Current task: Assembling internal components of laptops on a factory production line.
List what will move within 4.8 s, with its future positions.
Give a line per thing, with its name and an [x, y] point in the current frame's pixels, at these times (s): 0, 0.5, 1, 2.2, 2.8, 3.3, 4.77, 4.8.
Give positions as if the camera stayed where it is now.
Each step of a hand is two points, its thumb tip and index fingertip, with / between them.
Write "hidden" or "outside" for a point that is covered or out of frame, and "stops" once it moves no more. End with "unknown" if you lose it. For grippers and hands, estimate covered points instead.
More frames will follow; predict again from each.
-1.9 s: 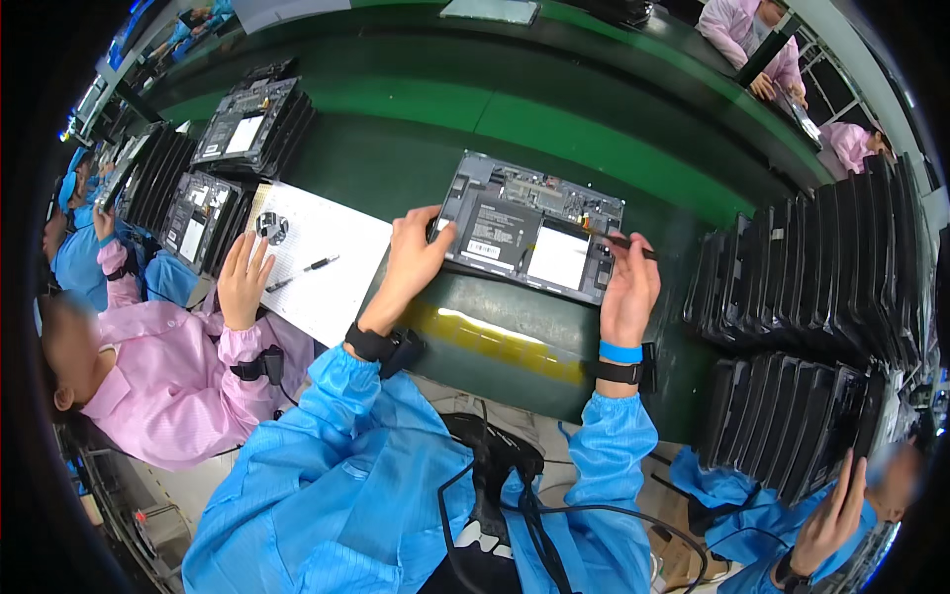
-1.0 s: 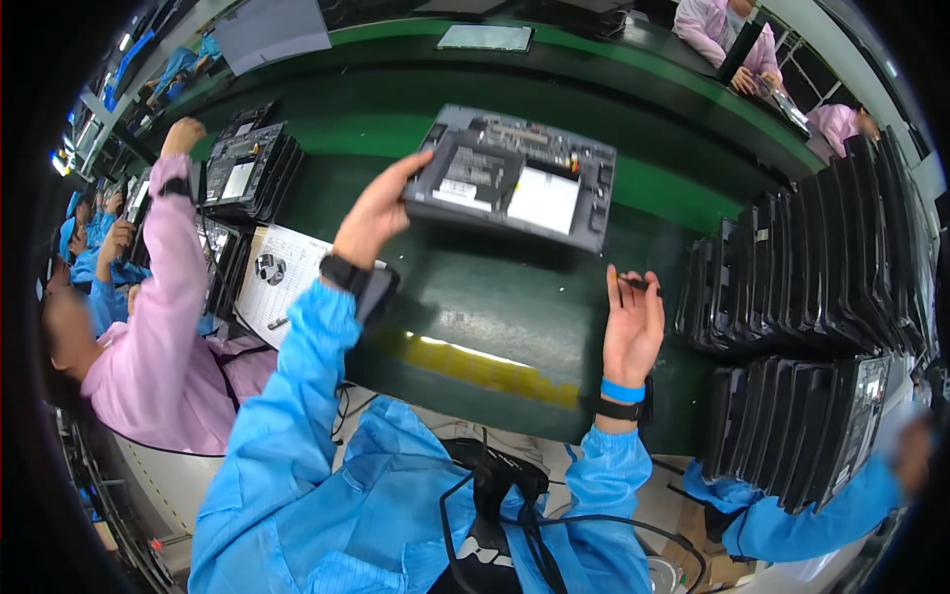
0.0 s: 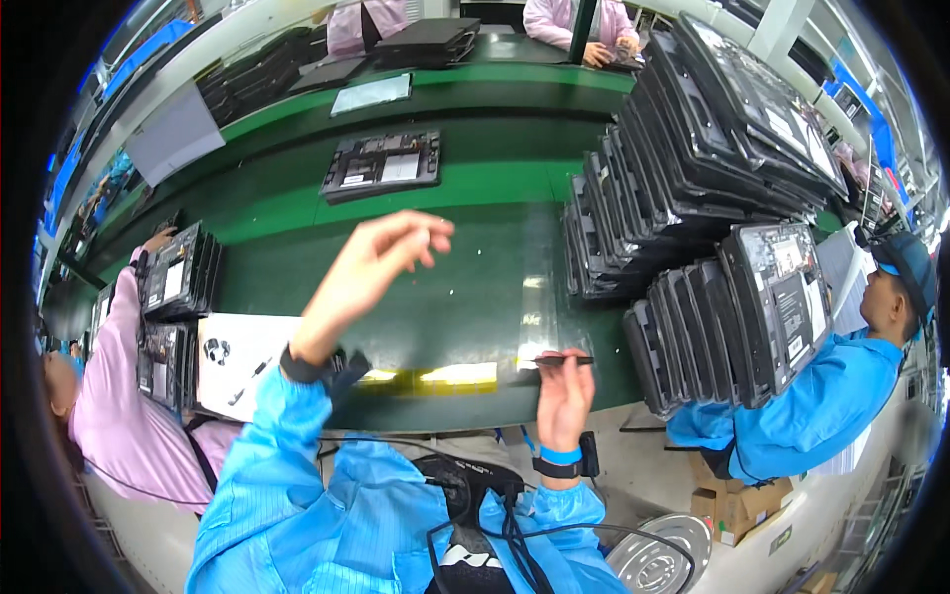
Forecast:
black tweezers: [561, 359] [775, 466] [834, 299] hidden hidden hidden hidden hidden
short stack of open laptop chassis: [775, 309] [775, 309] [775, 309] [758, 282] [758, 301] [762, 303] [438, 216] [423, 205]
thick stack of open laptop chassis: [686, 337] [686, 337] [686, 337] [669, 317] [665, 330] [672, 340] [448, 368] [435, 356]
left hand: [429, 236]/[449, 234] [567, 383]/[591, 380] [646, 318]/[642, 324] [597, 341]/[606, 336] [634, 341]/[624, 328] [622, 341]/[609, 329] [322, 304]/[355, 304] [307, 294]/[341, 295]
right hand: [572, 360]/[566, 351] [799, 478]/[792, 467] [853, 321]/[845, 307] [823, 304]/[808, 292] [833, 262]/[816, 254] [799, 302]/[783, 293] unknown

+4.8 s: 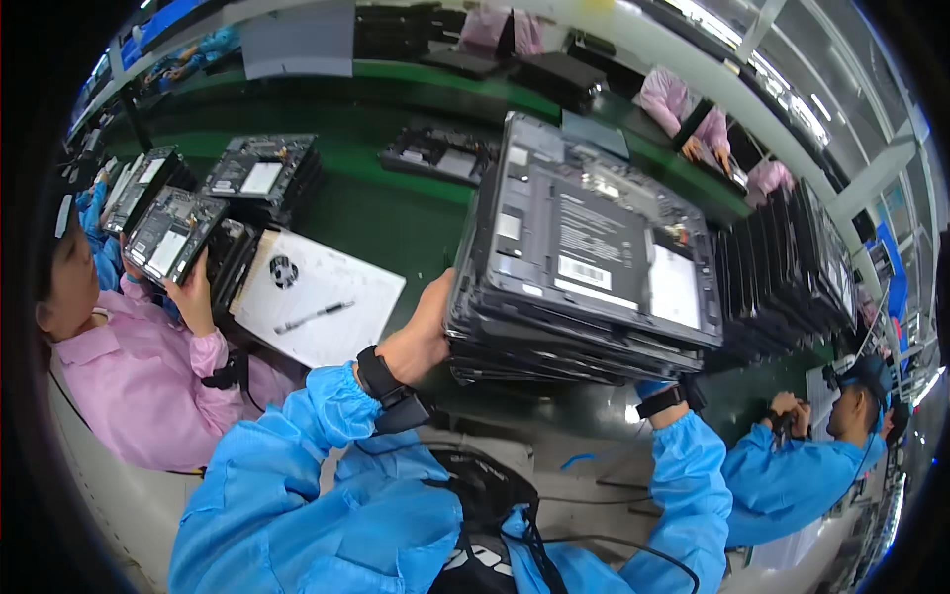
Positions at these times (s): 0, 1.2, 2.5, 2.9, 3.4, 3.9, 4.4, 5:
black tweezers: hidden [434, 342] [623, 331] [627, 333] [653, 368] [659, 351] [706, 295] [648, 160]
short stack of open laptop chassis: [594, 242] [536, 202] stops
thick stack of open laptop chassis: [552, 361] [516, 284] stops
small piece of yellow tape: hidden hidden [576, 301] [584, 310] [596, 320] [600, 331] [611, 241] [615, 181]
left hand: [461, 265]/[489, 280] [419, 315]/[438, 209] [570, 317]/[577, 293] [583, 329]/[579, 270] [575, 321]/[589, 339] [618, 361]/[628, 337] [655, 322]/[695, 256] [608, 220]/[602, 174]

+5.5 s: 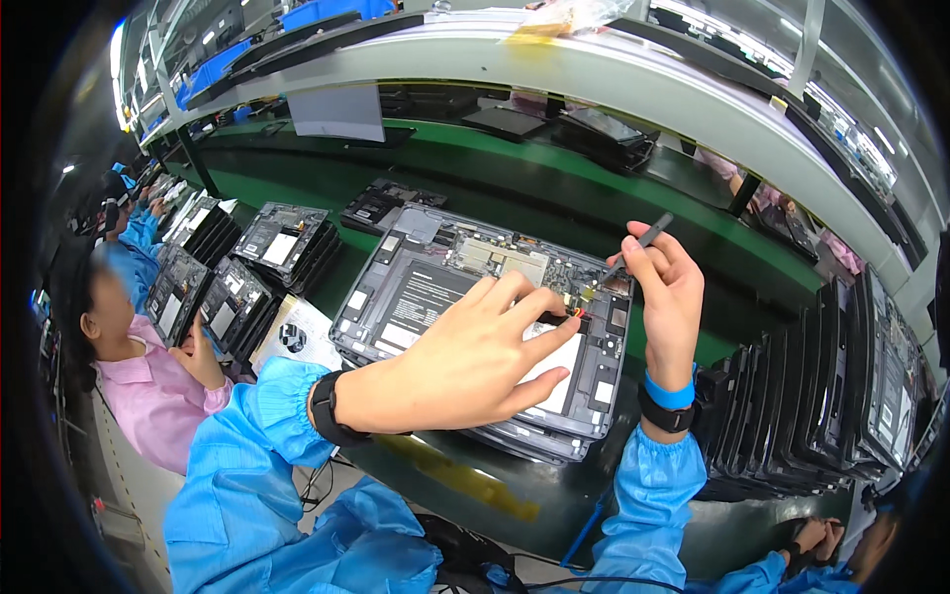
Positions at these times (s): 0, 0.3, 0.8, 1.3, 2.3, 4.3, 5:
black tweezers: [637, 247] [627, 249] [623, 249] [619, 246] [587, 542] [573, 521] [667, 270]
left hand: [549, 375]/[576, 322] [552, 375]/[575, 325] [557, 378]/[575, 326] [555, 376]/[574, 320] [571, 379]/[574, 361] [489, 532]/[514, 500] [479, 364]/[511, 328]
right hand: [630, 240]/[630, 228] [619, 240]/[620, 231] [612, 243]/[614, 234] [608, 239]/[609, 233] [580, 541]/[593, 532] [553, 515]/[577, 505] [671, 263]/[675, 241]

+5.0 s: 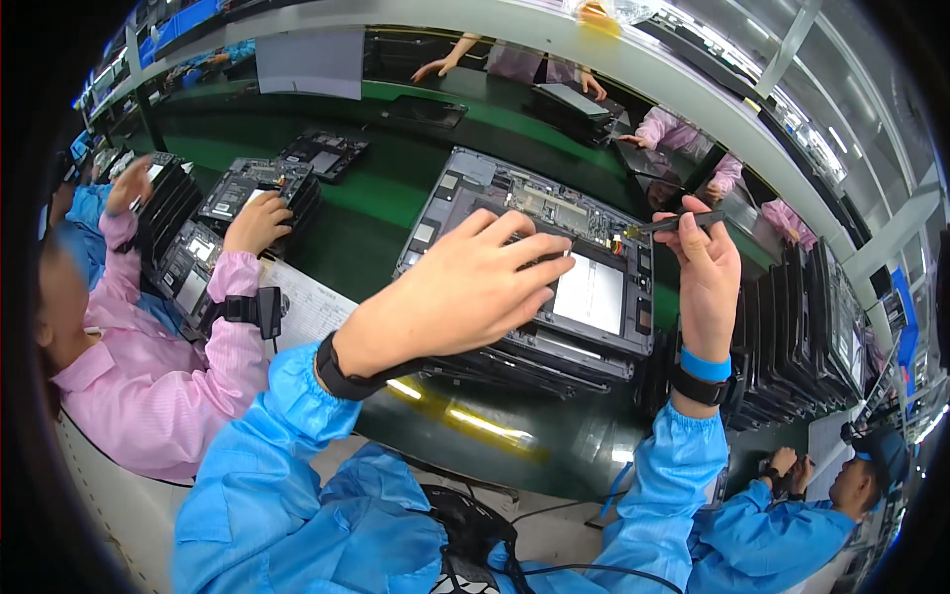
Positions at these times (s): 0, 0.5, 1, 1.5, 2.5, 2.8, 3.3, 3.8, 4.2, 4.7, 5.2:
black tweezers: [681, 223] [655, 372] [737, 280] [638, 255] [623, 258] [702, 299] [536, 476] [509, 487] [541, 446] [542, 451] hidden
left hand: [536, 298]/[567, 263] [550, 380]/[564, 343] [527, 314]/[582, 258] [526, 320]/[579, 264] [519, 324]/[576, 269] [468, 350]/[490, 324] [490, 447]/[499, 441] [483, 454]/[493, 443] [461, 452]/[492, 436] [462, 456]/[494, 441] [370, 221]/[391, 209]
right hand: [690, 216]/[684, 202] [627, 384]/[677, 360] [726, 278]/[740, 277] [624, 253]/[624, 225] [612, 262]/[615, 246] [688, 303]/[683, 291] [496, 458]/[520, 430] [506, 461]/[516, 456] [534, 441]/[540, 444] [539, 445]/[546, 445] [672, 314]/[645, 299]

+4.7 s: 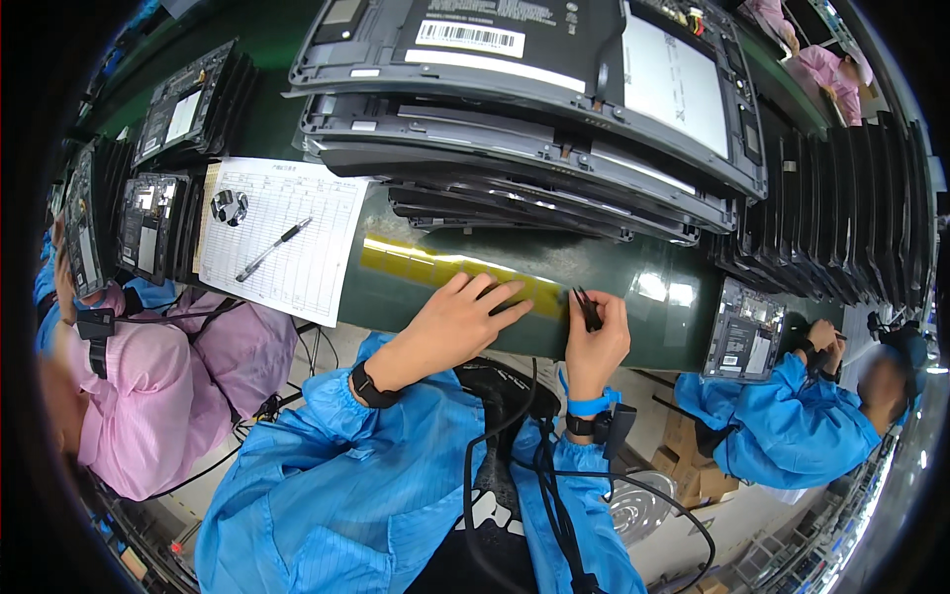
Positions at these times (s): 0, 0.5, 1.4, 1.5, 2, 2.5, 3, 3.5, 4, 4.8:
black tweezers: [588, 309] hidden hidden hidden hidden hidden hidden hidden [617, 343] hidden
short stack of open laptop chassis: [549, 71] [549, 71] [563, 45] [570, 52] [550, 45] [567, 137] [669, 384] [546, 368] [483, 330] [499, 335]
thick stack of open laptop chassis: [512, 208] [512, 208] [512, 208] [512, 208] [512, 208] [512, 208] [512, 208] [512, 208] [512, 208] [509, 140]
left hand: [492, 327]/[529, 303] [293, 59]/[327, 36] [323, 50]/[342, 17] [346, 54]/[357, 20] [328, 97]/[346, 63] [298, 232]/[341, 196] [518, 321]/[572, 283] [413, 332]/[445, 305] [350, 334]/[380, 323] [384, 134]/[411, 135]
right hand: [583, 301]/[592, 301] [758, 147]/[715, 120] [740, 124]/[703, 99] [735, 125]/[698, 98] [721, 152]/[690, 122] [735, 269]/[722, 226] [685, 440]/[690, 413] [617, 408]/[623, 386] [592, 350]/[585, 330] [629, 168]/[602, 168]

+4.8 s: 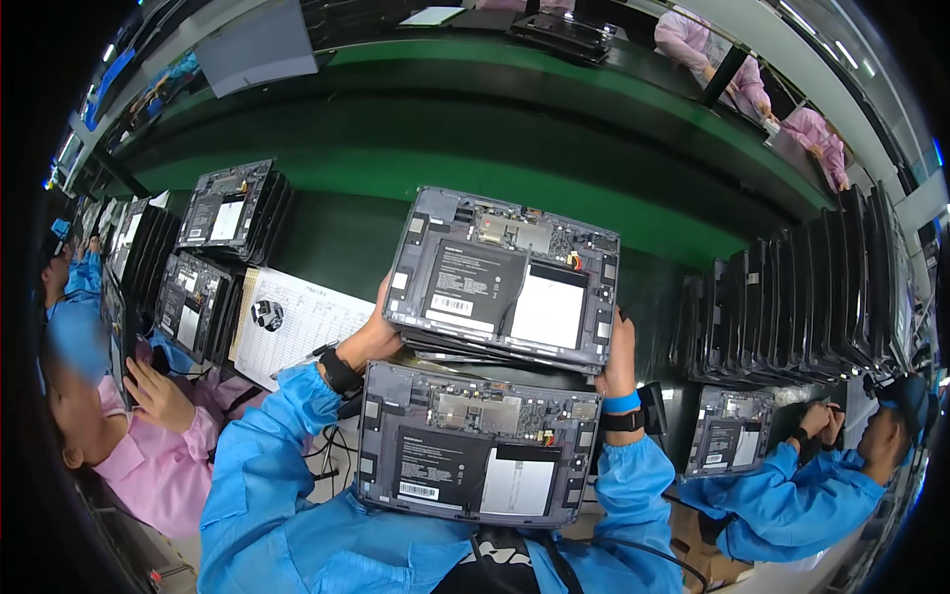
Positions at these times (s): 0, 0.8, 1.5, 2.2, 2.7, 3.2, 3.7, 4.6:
black tweezers: hidden hidden hidden hidden [796, 481] [731, 476] [604, 452] hidden
short stack of open laptop chassis: [478, 445] [478, 445] [478, 445] [478, 445] [478, 445] [478, 445] [482, 413] [514, 235]
thick stack of open laptop chassis: [505, 282] [562, 249] [769, 539] [764, 491] [758, 413] [756, 427] stops
left hand: [402, 270]/[425, 270] [332, 317]/[359, 273] [731, 542]/[720, 468] [732, 496]/[714, 445] [717, 422]/[708, 393] outside [349, 396]/[372, 386] [384, 218]/[422, 220]
right hand: [611, 298]/[589, 298] [747, 380]/[753, 328] [773, 485]/[809, 456] [794, 488]/[811, 471] [803, 422]/[812, 405] [714, 553]/[696, 545] [585, 449]/[578, 428] [635, 286]/[623, 279]

